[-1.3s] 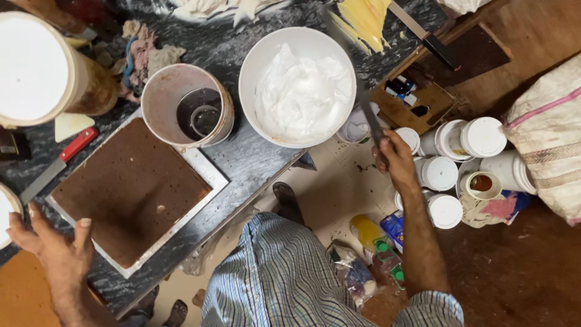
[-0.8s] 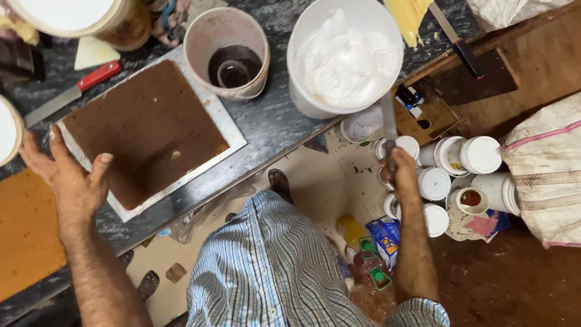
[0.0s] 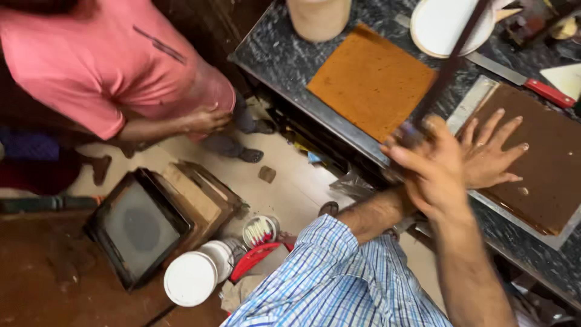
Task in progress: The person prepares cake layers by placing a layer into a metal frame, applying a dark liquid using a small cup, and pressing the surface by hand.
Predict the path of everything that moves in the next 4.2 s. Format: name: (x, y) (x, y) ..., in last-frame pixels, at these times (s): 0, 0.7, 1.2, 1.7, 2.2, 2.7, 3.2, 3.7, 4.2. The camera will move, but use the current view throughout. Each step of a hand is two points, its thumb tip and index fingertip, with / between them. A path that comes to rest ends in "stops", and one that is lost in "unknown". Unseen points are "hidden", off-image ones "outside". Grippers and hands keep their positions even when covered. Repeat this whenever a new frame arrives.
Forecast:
long knife with dark handle: (446, 73) (277, 73) hidden hidden hidden hidden hidden hidden hidden
left hand: (509, 171)/(518, 139) (500, 142)/(494, 108) (460, 148)/(443, 98) (389, 85)/(394, 68) (389, 93)/(417, 82) (416, 156)/(411, 119) (412, 86)/(405, 79) (430, 191)/(432, 140) (437, 203)/(454, 154)
right hand: (392, 151)/(408, 124) (283, 127)/(283, 111) (287, 115)/(298, 85) (440, 130)/(455, 96) (526, 271)/(527, 262) (504, 233)/(509, 224) (500, 256)/(506, 251) (512, 227)/(524, 224) (477, 209)/(490, 201)

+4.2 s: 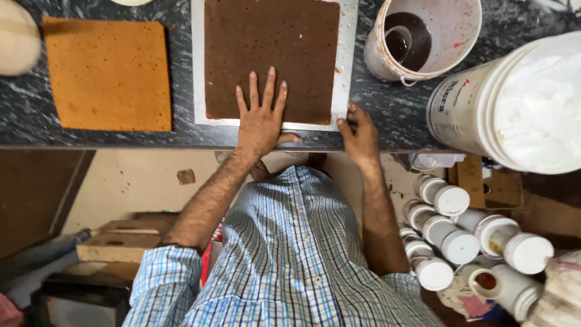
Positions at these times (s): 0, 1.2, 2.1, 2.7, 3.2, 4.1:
left hand: (299, 142)/(282, 84) (148, 82)/(103, 60) (96, 83)/(44, 61) (90, 76)/(47, 56) (117, 83)/(62, 57) (184, 52)/(171, 26)
right hand: (342, 120)/(353, 102) (311, 115)/(314, 101) (236, 115)/(242, 102) (218, 113)/(224, 88) (224, 115)/(231, 91) (371, 68)/(372, 33)

